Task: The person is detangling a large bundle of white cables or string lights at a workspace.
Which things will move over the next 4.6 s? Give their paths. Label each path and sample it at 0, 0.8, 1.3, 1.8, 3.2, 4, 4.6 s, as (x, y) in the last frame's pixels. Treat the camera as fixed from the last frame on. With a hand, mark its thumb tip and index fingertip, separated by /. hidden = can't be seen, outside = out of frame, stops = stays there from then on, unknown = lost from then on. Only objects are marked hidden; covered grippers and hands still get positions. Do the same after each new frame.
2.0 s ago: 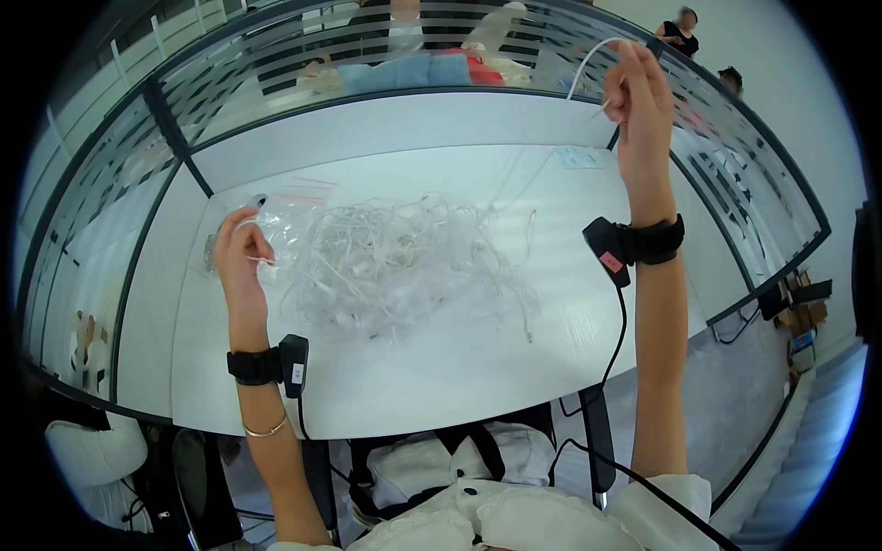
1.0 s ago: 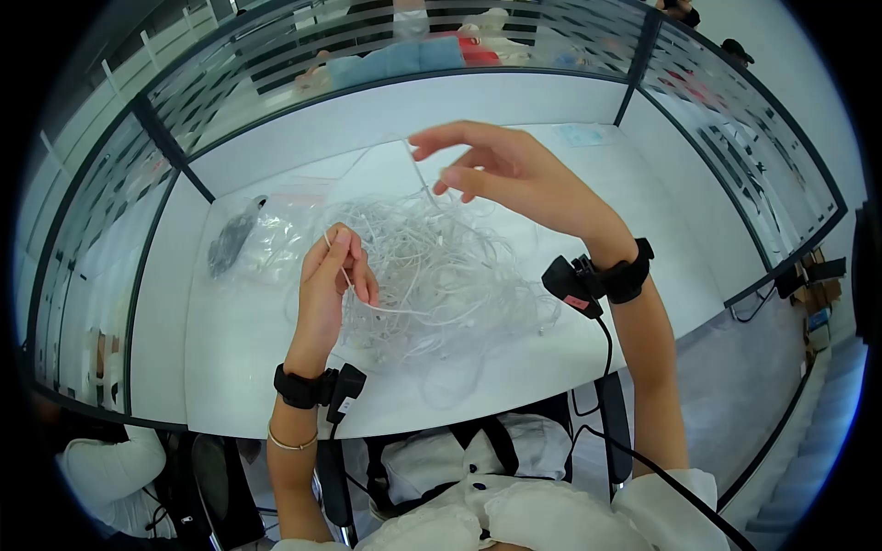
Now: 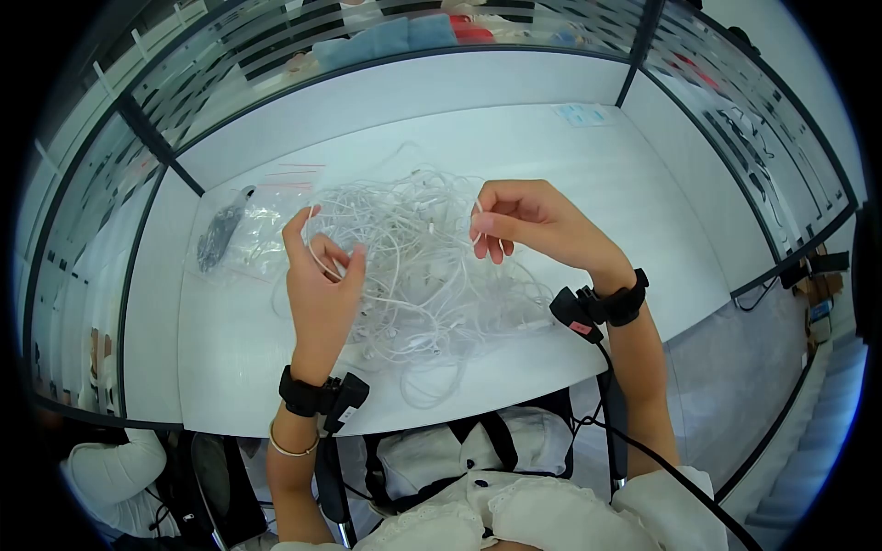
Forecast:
tangled bundle of white cables: (411, 262) (433, 255) (433, 255) (319, 220) (347, 291) (331, 295) (360, 290)
single white earphone cable: (480, 220) outside (711, 19) outside (637, 65) (673, 86) (689, 94)
left hand: (361, 251)/(316, 208) (439, 273)/(429, 262) (400, 229)/(384, 180) (243, 87)/(228, 10) (290, 278)/(303, 253) (241, 208)/(247, 209) (317, 281)/(307, 293)
right hand: (478, 222)/(484, 238) outside unknown

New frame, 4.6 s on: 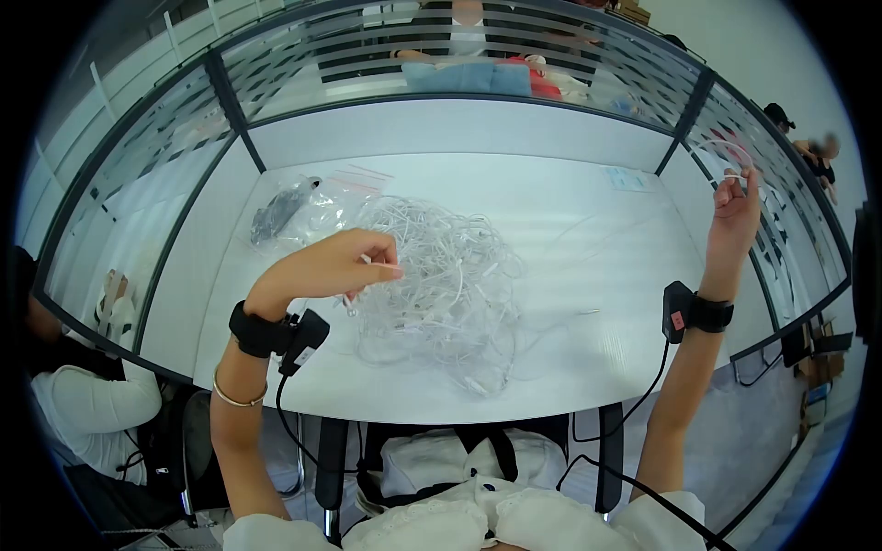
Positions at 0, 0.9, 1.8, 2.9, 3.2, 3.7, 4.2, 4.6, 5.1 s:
tangled bundle of white cables: (434, 287) (453, 294) (454, 273) (425, 280) (439, 280) (434, 287) (413, 281) (401, 284) (413, 277)
single white earphone cable: (717, 176) (753, 163) (722, 99) (622, 222) (612, 244) (579, 237) (472, 285) (529, 242) (584, 211)
left hand: (399, 271)/(384, 280) (445, 271)/(436, 258) (438, 186)/(454, 167) (360, 247)/(371, 271) (371, 266)/(379, 288) (364, 277)/(376, 299) (337, 282)/(355, 299) (307, 265)/(329, 272) (315, 229)/(336, 240)
right hand: (753, 175)/(743, 173) (800, 156)/(790, 152) unknown

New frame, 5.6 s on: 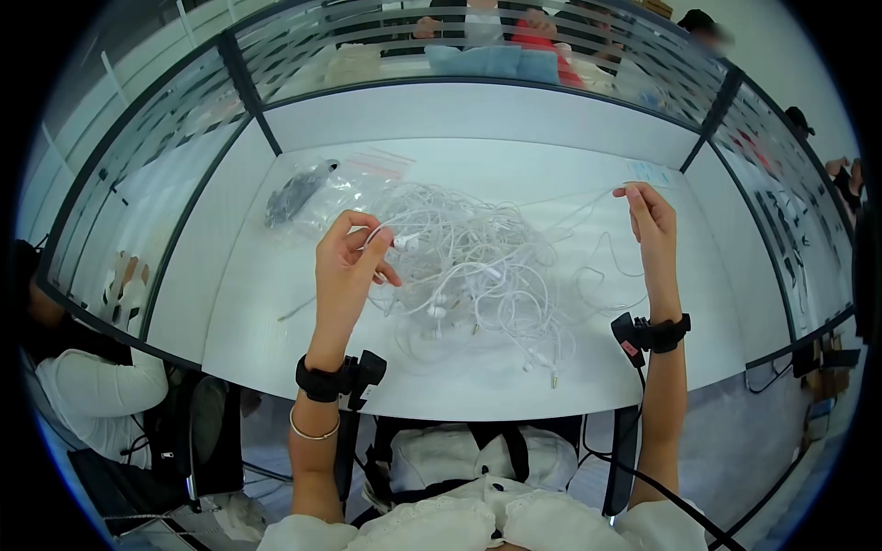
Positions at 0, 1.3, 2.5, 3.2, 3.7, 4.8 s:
tangled bundle of white cables: (462, 269) (478, 269) (506, 299) (506, 299) (534, 301) (508, 298)
single white earphone cable: (606, 197) (635, 184) (641, 86) (679, 56) (719, 88) (689, 111)
left hand: (387, 230)/(382, 231) (364, 238)/(371, 229) (443, 312)/(476, 243) (575, 253)/(573, 202) (566, 235)/(566, 224) (521, 238)/(531, 220)
right hand: (631, 188)/(618, 197) (670, 175)/(650, 180) (683, 73)/(661, 81) (733, 46)/(708, 42) (778, 62)/(755, 56) (719, 109)/(701, 113)

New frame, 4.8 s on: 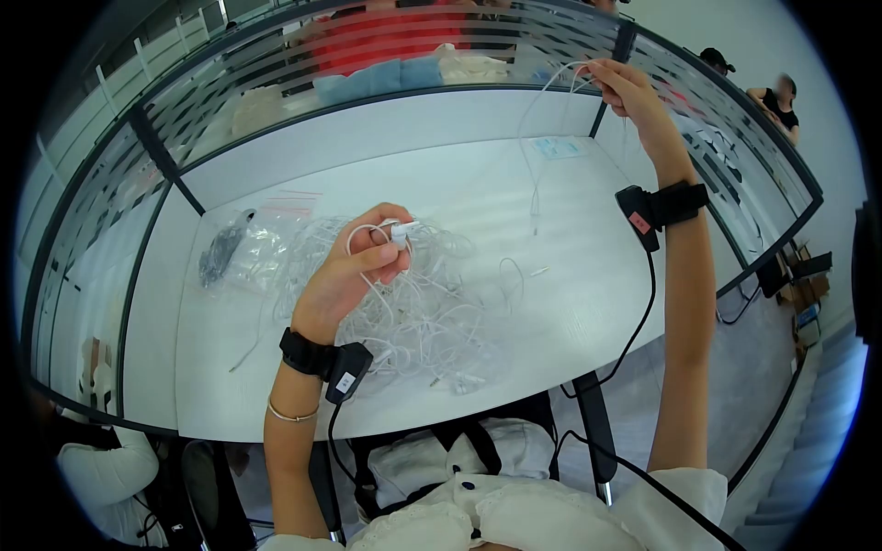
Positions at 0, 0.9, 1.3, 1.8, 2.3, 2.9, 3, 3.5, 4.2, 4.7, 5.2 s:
tangled bundle of white cables: (407, 303) (382, 299) stops
single white earphone cable: (568, 74) (548, 39) (473, 14) (440, 20) (489, 0) outside outside outside (320, 109) (227, 151) (216, 171)
left hand: (397, 245)/(408, 225) (407, 225)/(419, 209) (443, 52)/(433, 39) (262, 31)/(302, 35) (94, 62)/(116, 35) unknown
right hand: (592, 61)/(575, 72) (563, 23)/(549, 34) outside (457, 51)/(433, 19) (507, 55)/(488, 61) (642, 46)/(621, 29) (668, 43)/(647, 25) (708, 44)/(687, 30) (637, 121)/(611, 130) (586, 216)/(580, 208) (610, 197)/(606, 205)

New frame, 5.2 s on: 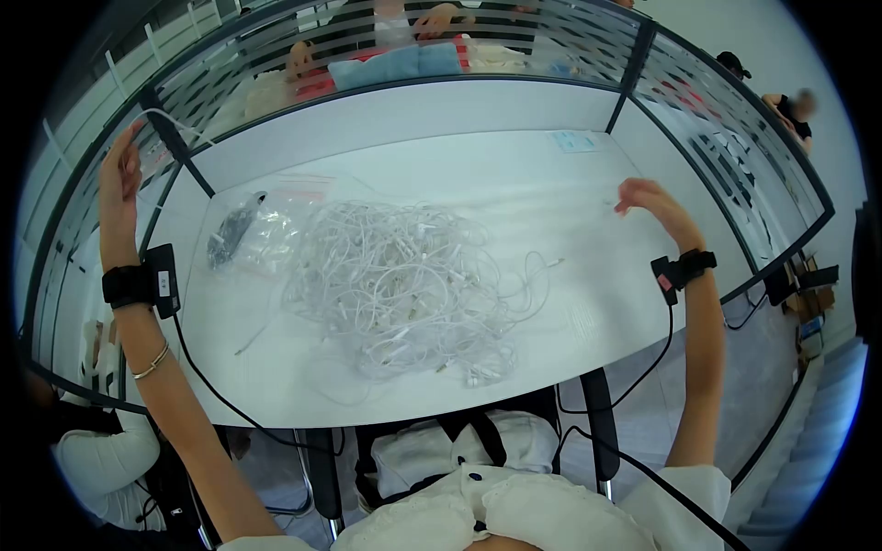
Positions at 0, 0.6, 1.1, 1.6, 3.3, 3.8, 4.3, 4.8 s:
single white earphone cable: (227, 152) (218, 158) (218, 139) (258, 106) hidden hidden (311, 118) (267, 126)
left hand: (127, 130)/(139, 120) (139, 168)/(147, 167) (131, 126)/(143, 116) (84, 118)/(98, 90) unknown
right hand: (625, 193)/(622, 201) (664, 186)/(663, 194) (575, 182)/(573, 172) (485, 166)/(483, 182) unknown

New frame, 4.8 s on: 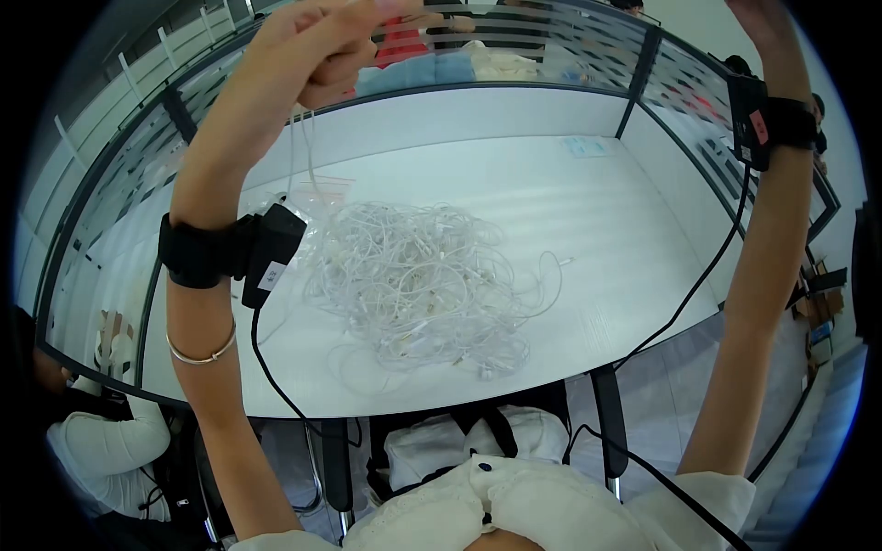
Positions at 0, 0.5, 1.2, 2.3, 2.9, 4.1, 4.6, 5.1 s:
single white earphone cable: (306, 124) (314, 118) (321, 124) (377, 22) (443, 51) (465, 80) (465, 104) (444, 128)
left hand: (372, 3)/(308, 59) outside/(295, 59) (353, 1)/(318, 70) (337, 30)/(299, 93) (394, 44)/(362, 97) (379, 99)/(344, 131) (372, 125)/(358, 144) (311, 158)/(302, 165)

